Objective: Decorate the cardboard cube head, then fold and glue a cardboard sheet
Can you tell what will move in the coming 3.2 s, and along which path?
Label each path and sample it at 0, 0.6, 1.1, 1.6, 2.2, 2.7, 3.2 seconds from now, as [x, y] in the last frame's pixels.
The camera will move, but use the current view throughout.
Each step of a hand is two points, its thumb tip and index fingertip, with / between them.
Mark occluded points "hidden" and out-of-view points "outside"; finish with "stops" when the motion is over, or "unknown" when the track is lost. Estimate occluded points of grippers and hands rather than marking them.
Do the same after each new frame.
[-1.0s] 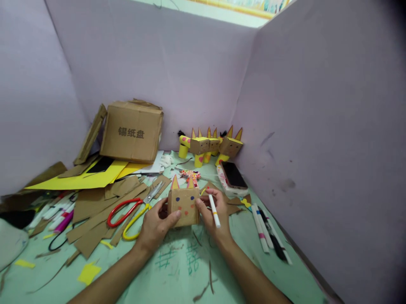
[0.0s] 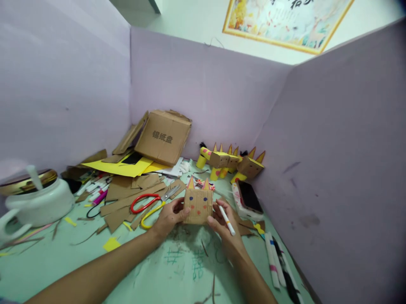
cardboard cube head with yellow top and pointed ears: [197, 205] [201, 202] [201, 206] [199, 208] [198, 207] [197, 166] [192, 178]
white marker with red tip and orange band: [226, 220] [228, 219] [227, 219] [234, 220] [231, 223] [241, 226] [227, 232]
left hand: [191, 208]/[191, 199] [192, 218]/[194, 200] [194, 222]/[194, 201] [191, 219]/[190, 196] [191, 223]/[189, 194] [193, 172]/[187, 162] [187, 186]/[187, 176]
right hand: [211, 216]/[218, 204] [211, 216]/[219, 202] [210, 221]/[217, 203] [217, 212]/[225, 203] [218, 215]/[223, 204] [229, 213]/[232, 203] [218, 221]/[216, 208]

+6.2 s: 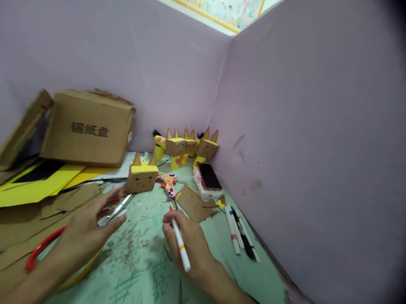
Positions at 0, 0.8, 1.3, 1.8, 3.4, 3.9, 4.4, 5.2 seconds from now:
white marker with red tip and orange band: [180, 241] [288, 287] [263, 273] hidden [180, 223] [177, 225] [172, 227] [178, 231]
small white marker cap: [124, 214] [124, 214] [124, 214] [124, 214] [144, 228] [147, 231] [147, 232] [151, 231]
right hand: [170, 227]/[167, 220] [264, 258]/[260, 253] [252, 259]/[245, 246] unknown

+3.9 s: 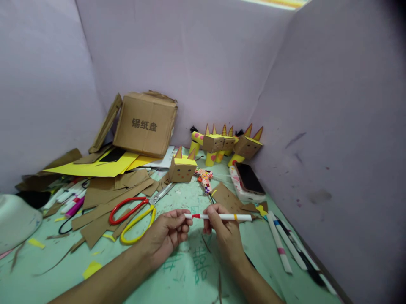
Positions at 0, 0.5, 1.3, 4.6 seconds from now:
white marker with red tip and orange band: [223, 217] [218, 218] [226, 223] [259, 215]
creased brown cardboard sheet: [106, 124] [106, 124] [106, 124] [101, 117]
left hand: [187, 217]/[189, 213] [190, 214]/[188, 215] [188, 219]/[191, 210] [99, 138]/[91, 135]
right hand: [208, 206]/[206, 218] [202, 210]/[204, 217] [213, 214]/[213, 221] [190, 227]/[178, 229]

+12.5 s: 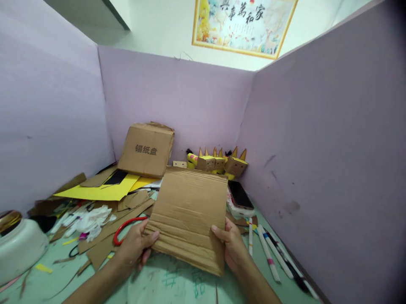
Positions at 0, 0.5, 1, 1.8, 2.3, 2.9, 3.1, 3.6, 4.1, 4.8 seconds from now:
creased brown cardboard sheet: [189, 218] [195, 209] [219, 196] [199, 211] [177, 242] [178, 253] [179, 262] [179, 263] [178, 257] [179, 259]
scissors with red and yellow handles: [131, 228] [131, 228] [145, 226] [121, 216] [116, 220] stops
left hand: [164, 230]/[160, 224] [153, 219]/[156, 216] [148, 237]/[147, 226] [126, 215]/[123, 208] [162, 297]/[182, 276] outside outside outside outside [158, 281]/[156, 284]
right hand: [211, 227]/[210, 215] [218, 222]/[219, 210] [231, 217]/[235, 207] [217, 225]/[219, 215] [201, 244]/[200, 231] outside outside outside outside [218, 260]/[206, 255]

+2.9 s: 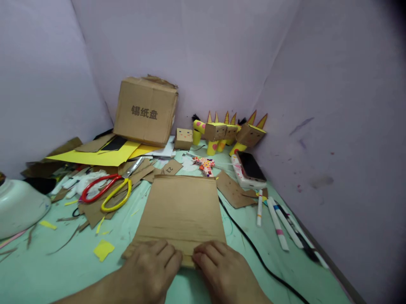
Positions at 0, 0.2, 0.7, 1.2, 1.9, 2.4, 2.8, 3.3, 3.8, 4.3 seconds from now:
creased brown cardboard sheet: [181, 218] [183, 227] [182, 227] [181, 222] [182, 225] [184, 226] [181, 224] [181, 235] [187, 229] [188, 225]
left hand: [161, 273]/[179, 267] [167, 279]/[180, 278] [157, 288]/[166, 295] [158, 266]/[154, 280] [160, 243]/[159, 245] [163, 239]/[162, 240] [115, 235]/[140, 221] [136, 250]/[162, 250] [149, 238]/[146, 244] [147, 224]/[154, 229]
right hand: [201, 268]/[193, 266] [206, 277]/[196, 282] [212, 297]/[199, 287] [203, 268]/[206, 281] [225, 228]/[212, 223] [219, 262]/[200, 254] [225, 258]/[203, 248] [230, 267]/[208, 257] [222, 255]/[210, 239] [215, 242]/[213, 236]

